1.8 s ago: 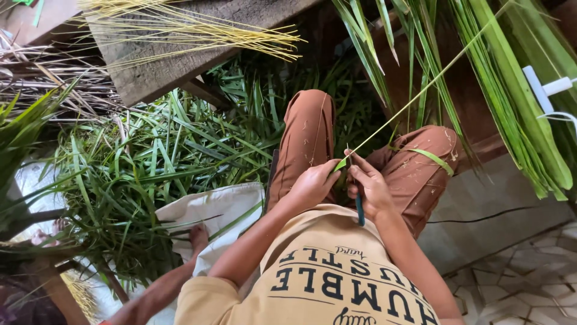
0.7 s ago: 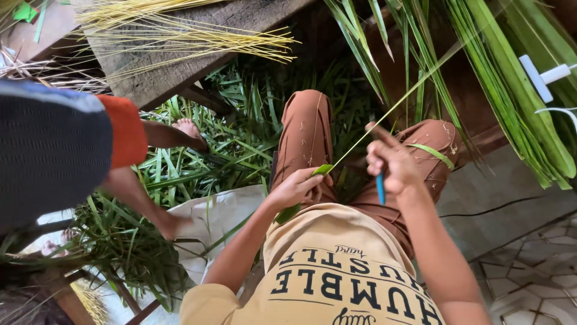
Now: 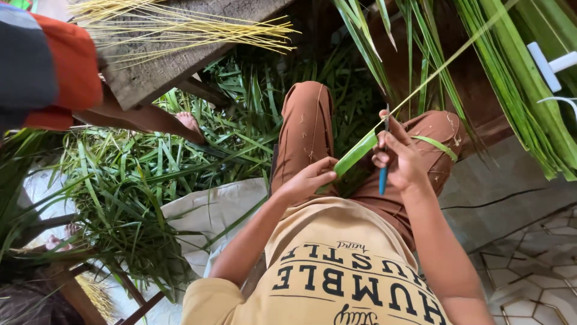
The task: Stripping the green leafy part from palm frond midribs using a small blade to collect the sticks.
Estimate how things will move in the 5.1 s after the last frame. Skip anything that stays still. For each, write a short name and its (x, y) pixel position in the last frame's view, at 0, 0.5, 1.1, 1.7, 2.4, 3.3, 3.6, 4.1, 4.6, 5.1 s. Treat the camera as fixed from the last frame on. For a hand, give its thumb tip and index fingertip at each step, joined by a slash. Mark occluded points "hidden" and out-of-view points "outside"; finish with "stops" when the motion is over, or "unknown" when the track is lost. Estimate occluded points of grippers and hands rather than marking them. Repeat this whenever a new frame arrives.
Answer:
small knife with blue handle: (385, 155) (360, 184) (357, 177) (379, 159) (388, 161) (398, 159) (367, 184) (378, 164) (389, 162) (380, 160)
palm leaflet with yellow midrib: (415, 93) (400, 86) (413, 96) (405, 90) (411, 99) (343, 89) (278, 110) (300, 142) (315, 159) (319, 167)
left hand: (335, 177)/(342, 169) (341, 161)/(344, 156) (338, 155)/(338, 156) (338, 156)/(344, 159) (331, 158)/(338, 160) (342, 152)/(346, 147) (354, 134)/(358, 128) (361, 147)/(363, 130) (361, 141)/(370, 130) (357, 150)/(366, 143)
right hand: (386, 137)/(385, 111) (355, 166)/(350, 145) (349, 168)/(345, 151) (379, 138)/(376, 116) (385, 138)/(383, 114) (400, 132)/(397, 112) (368, 162)/(363, 145) (383, 140)/(382, 143) (390, 141)/(390, 136) (375, 146)/(388, 117)

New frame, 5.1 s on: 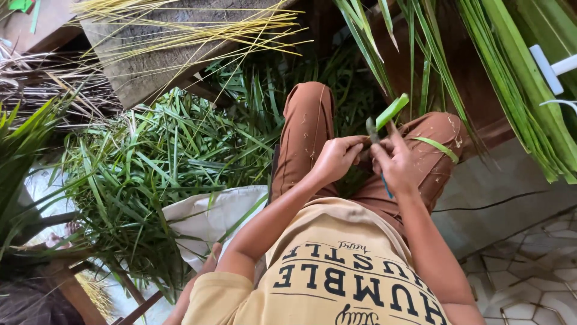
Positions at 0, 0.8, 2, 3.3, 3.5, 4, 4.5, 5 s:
small knife with blue handle: (380, 159) (371, 159) (369, 160) (366, 184) (356, 192) (382, 153) (397, 149) (365, 174)
palm leaflet with yellow midrib: (320, 166) (321, 164) (321, 167) (317, 172) (318, 173) (336, 163) stops
left hand: (358, 148)/(367, 142) (354, 144)/(360, 138) (346, 147)/(352, 143) (338, 152)/(346, 150) (337, 156)/(347, 151) (344, 161)/(351, 154) (342, 166)/(350, 164) (342, 162)/(351, 161)
right hand: (376, 144)/(389, 116) (364, 145)/(369, 124) (365, 140)/(365, 118) (363, 166)/(360, 154) (354, 188)/(350, 166) (378, 146)/(379, 124) (394, 138)/(395, 114) (362, 167)/(360, 143)

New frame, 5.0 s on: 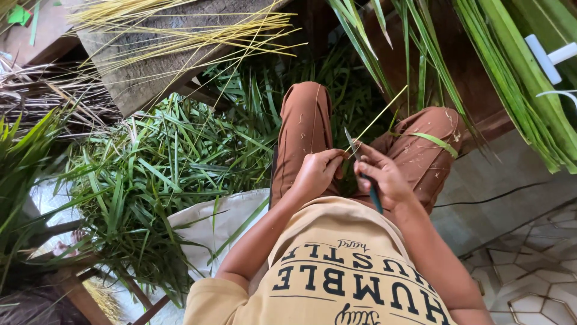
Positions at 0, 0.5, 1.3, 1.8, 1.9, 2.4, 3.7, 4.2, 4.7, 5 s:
small knife with blue handle: (364, 171) (405, 139) (426, 156) (428, 178) (430, 177) (430, 176) (490, 153) (515, 112) (514, 116) (513, 109)
palm leaflet with yellow midrib: (334, 162) (329, 164) (267, 142) (228, 72) (230, 52) hidden hidden hidden hidden hidden
small bunch of yellow sticks: (214, 36) (214, 36) (214, 36) (214, 36) (214, 36) (253, 12) (223, 39) (246, 26) stops
left hand: (340, 159)/(349, 158) (330, 166)/(338, 161) (290, 133)/(293, 130) (237, 83)/(251, 47) (240, 72)/(254, 31) (268, 60)/(273, 24) (223, 81)/(221, 57) (235, 162)/(234, 153) (249, 155)/(249, 146) (263, 152)/(264, 143)
right hand: (360, 163)/(357, 140) (406, 120)/(408, 97) (430, 137)/(427, 117) (432, 165)/(432, 144) (434, 167)/(434, 146) (433, 165)/(433, 145) (478, 139)/(477, 132) (509, 104)/(517, 100) (508, 103)/(514, 104) (503, 99)/(512, 96)

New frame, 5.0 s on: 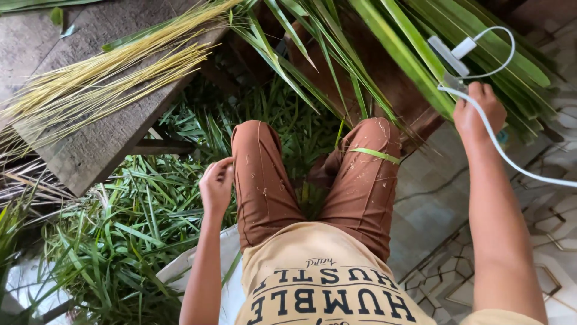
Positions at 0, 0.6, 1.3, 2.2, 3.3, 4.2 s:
small knife with blue handle: (474, 107) (389, 157) (375, 184) (343, 188) (345, 176) (345, 173)
green palm leaflet with brown tip: (422, 47) (359, 80) (396, 80) (386, 75) (356, 87) (340, 106)
left hand: (233, 169)/(233, 160) (369, 180)/(354, 141) (326, 188)/(331, 165) (320, 170)/(326, 170) (319, 185)/(318, 158) (319, 175)/(316, 154)
right hand: (465, 97)/(472, 94) (366, 142)/(372, 137) (374, 162)/(365, 150) (332, 176)/(329, 153) (338, 159)/(341, 133) (335, 151)/(336, 129)

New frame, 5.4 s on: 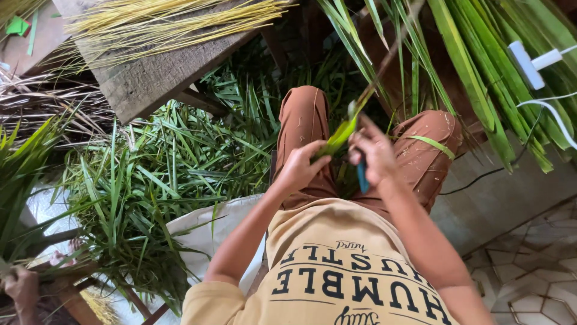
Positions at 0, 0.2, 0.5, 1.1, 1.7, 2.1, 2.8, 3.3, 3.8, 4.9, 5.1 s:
small knife with blue handle: (359, 153) (372, 137) (357, 118) (360, 121) (358, 133) (391, 115) (323, 152) (323, 149) (375, 133) (346, 161) (346, 161)
green palm leaflet with brown tip: (347, 128) (354, 127) (338, 107) (341, 104) (345, 108) (317, 133) (297, 120) (308, 118) (355, 132) (340, 134) (330, 144)
left hand: (332, 162)/(331, 144) (324, 175)/(320, 147) (398, 192)/(412, 168) (404, 211)/(428, 192) (334, 127)/(335, 121) (296, 151)/(300, 144) (300, 129)/(296, 115) (305, 129)/(310, 111) (323, 146)/(332, 161) (329, 135)/(331, 140) (331, 137)/(334, 142)
right hand: (355, 131)/(359, 109) (367, 119)/(373, 95) (349, 115)/(353, 89) (353, 109)/(355, 86) (352, 120)/(356, 96) (389, 100)/(397, 75) (314, 143)/(314, 109) (318, 140)/(318, 110) (376, 129)/(365, 97) (339, 153)/(335, 137) (340, 151)/(337, 130)

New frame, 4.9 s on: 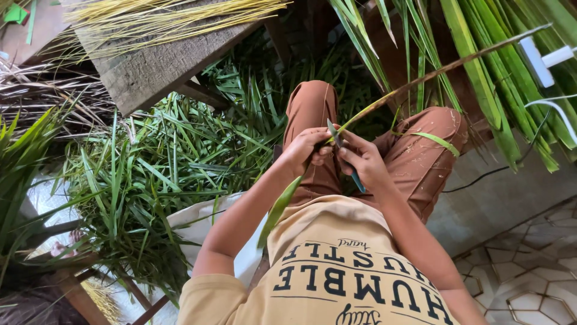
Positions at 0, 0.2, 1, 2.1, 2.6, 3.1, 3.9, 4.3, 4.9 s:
small knife with blue handle: (346, 157) (346, 158) (370, 143) (363, 149) (374, 145) (378, 146) (353, 164) (408, 136) (369, 149)
green palm leaflet with brown tip: (341, 130) (331, 140) (329, 142) (315, 138) (315, 152) (311, 153) (313, 158) (311, 152) (334, 145)
left hand: (330, 131)/(332, 136) (332, 133)/(335, 138) (335, 143)/(344, 137) (323, 138)/(331, 133) (323, 152)/(327, 141) (312, 152)/(318, 149) (321, 147)/(324, 153) (306, 151)/(310, 156) (330, 149)/(331, 145)
right hand: (340, 149)/(336, 133) (340, 148)/(338, 127) (370, 128)/(372, 104) (357, 136)/(361, 108) (370, 133)/(371, 106) (375, 131)/(371, 108) (349, 156)/(350, 127) (408, 117)/(413, 89) (367, 136)/(365, 109)

